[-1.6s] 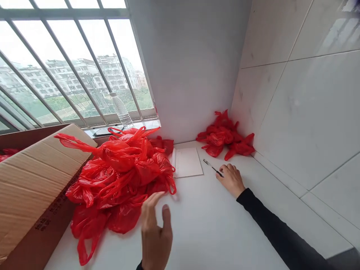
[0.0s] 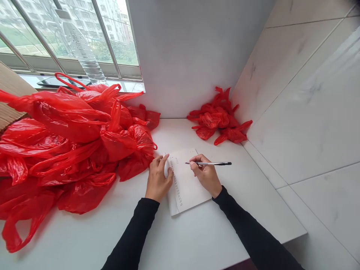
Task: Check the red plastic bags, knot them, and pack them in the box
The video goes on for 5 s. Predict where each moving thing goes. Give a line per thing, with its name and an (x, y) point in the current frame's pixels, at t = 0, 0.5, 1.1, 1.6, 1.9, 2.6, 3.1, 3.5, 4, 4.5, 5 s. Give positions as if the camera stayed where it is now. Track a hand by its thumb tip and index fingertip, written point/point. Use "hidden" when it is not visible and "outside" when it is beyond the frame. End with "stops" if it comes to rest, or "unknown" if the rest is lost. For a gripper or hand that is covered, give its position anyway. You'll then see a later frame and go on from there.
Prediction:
black and clear pen: (209, 164) (206, 162) (205, 163) (211, 172) (213, 174) (213, 174) stops
right hand: (190, 163)/(191, 164) (189, 164)/(189, 166) (186, 166)/(185, 167) (187, 169)/(185, 168) stops

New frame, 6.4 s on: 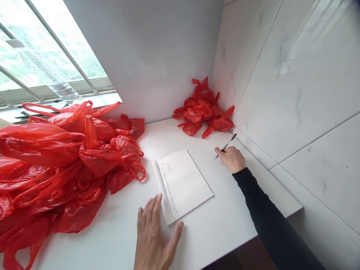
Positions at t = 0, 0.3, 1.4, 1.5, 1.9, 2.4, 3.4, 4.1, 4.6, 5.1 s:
black and clear pen: (226, 146) (225, 148) (232, 154) (233, 153) (235, 150) (219, 153) stops
red plastic bag: (220, 124) (220, 124) (220, 124) (220, 124) (220, 124) (215, 122) (171, 166) (166, 163) (164, 158) (165, 160)
left hand: (176, 220)/(161, 197) (173, 203)/(159, 186) (143, 182)/(138, 173) (131, 180)/(126, 170) (153, 170)/(151, 163) (152, 166)/(156, 163) (163, 166)/(165, 168) (152, 164)/(153, 165) (142, 165)/(147, 170) (143, 165)/(147, 165)
right hand: (217, 150)/(222, 160) (218, 149)/(222, 159) (215, 147)/(214, 152) (215, 146)/(214, 152) (218, 140)/(214, 145) (213, 126)/(217, 118) (178, 160)/(178, 160) (189, 151)/(188, 153) (191, 150)/(191, 150) (189, 154)/(196, 141)

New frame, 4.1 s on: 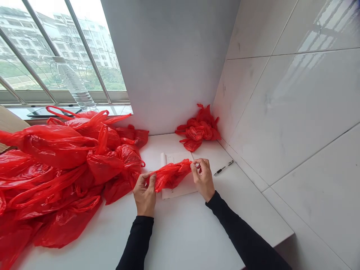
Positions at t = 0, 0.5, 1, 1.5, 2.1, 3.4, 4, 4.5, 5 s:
left hand: (157, 174)/(156, 176) (147, 174)/(150, 180) (148, 174)/(150, 175) (168, 177)/(148, 166) (159, 179)/(151, 169) (165, 183)/(158, 169) (165, 184)/(160, 171) (165, 183)/(171, 178) (163, 185)/(169, 181)
right hand: (192, 165)/(191, 167) (195, 164)/(194, 165) (194, 168)/(200, 156) (171, 189)/(170, 191) (184, 175)/(180, 166) (187, 174)/(181, 168) (190, 176)/(177, 171) (190, 175)/(181, 169) (190, 176)/(181, 172)

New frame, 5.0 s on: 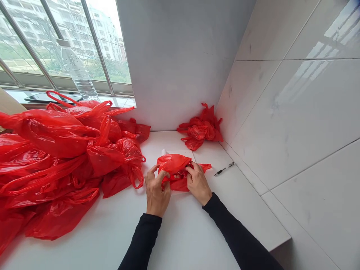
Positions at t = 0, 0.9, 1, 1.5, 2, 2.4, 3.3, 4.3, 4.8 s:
red plastic bag: (176, 172) (178, 172) (178, 172) (178, 172) (179, 176) (180, 176) (173, 163) (164, 158) (172, 159)
left hand: (163, 181)/(169, 178) (169, 180)/(166, 166) (169, 181)/(167, 165) (165, 174)/(161, 173) (165, 167)/(162, 165) (170, 165)/(172, 155) (167, 133)/(162, 123) (143, 138)/(142, 135) (169, 132)/(166, 132)
right hand: (191, 174)/(182, 170) (192, 180)/(188, 161) (193, 182)/(188, 163) (200, 162)/(204, 157) (200, 166)/(200, 170) (203, 164)/(201, 163) (170, 159)/(171, 159) (200, 127)/(195, 120) (163, 164)/(166, 145)

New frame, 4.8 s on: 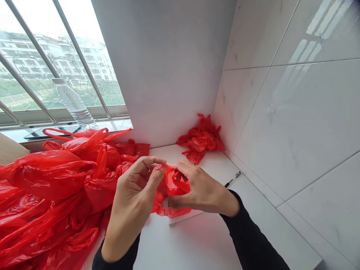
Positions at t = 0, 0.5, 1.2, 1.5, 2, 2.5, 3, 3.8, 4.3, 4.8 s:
red plastic bag: (174, 194) (173, 204) (174, 196) (178, 199) (185, 207) (177, 212) (169, 203) (169, 202) (172, 191) (165, 175)
left hand: (166, 166)/(164, 162) (175, 169)/(176, 175) (148, 159)/(160, 161) (161, 159)/(169, 163) (197, 189)/(194, 195) (177, 165)/(169, 189) (169, 165)/(175, 171) (160, 171)/(165, 163) (163, 174)/(152, 187) (120, 176)/(97, 199)
right hand: (165, 201)/(166, 175) (181, 173)/(178, 159) (196, 149)/(191, 148) (200, 148)/(193, 155) (175, 180)/(167, 188) (178, 172)/(175, 170) (182, 170)/(182, 172) (172, 175)/(162, 164) (177, 164)/(172, 174) (192, 152)/(194, 163)

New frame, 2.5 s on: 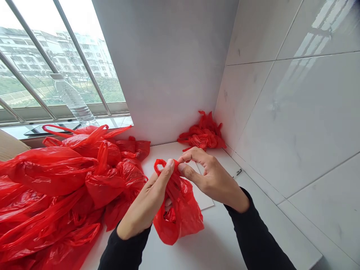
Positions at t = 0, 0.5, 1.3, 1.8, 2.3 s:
red plastic bag: (178, 208) (170, 199) (170, 199) (173, 188) (166, 172)
left hand: (178, 162)/(170, 186) (170, 162)/(175, 168) (161, 168)/(166, 159) (164, 170)/(152, 183) (120, 173)/(97, 196)
right hand: (179, 169)/(176, 167) (183, 166)/(183, 169) (173, 171)/(163, 161) (178, 160)/(173, 170) (193, 149)/(195, 160)

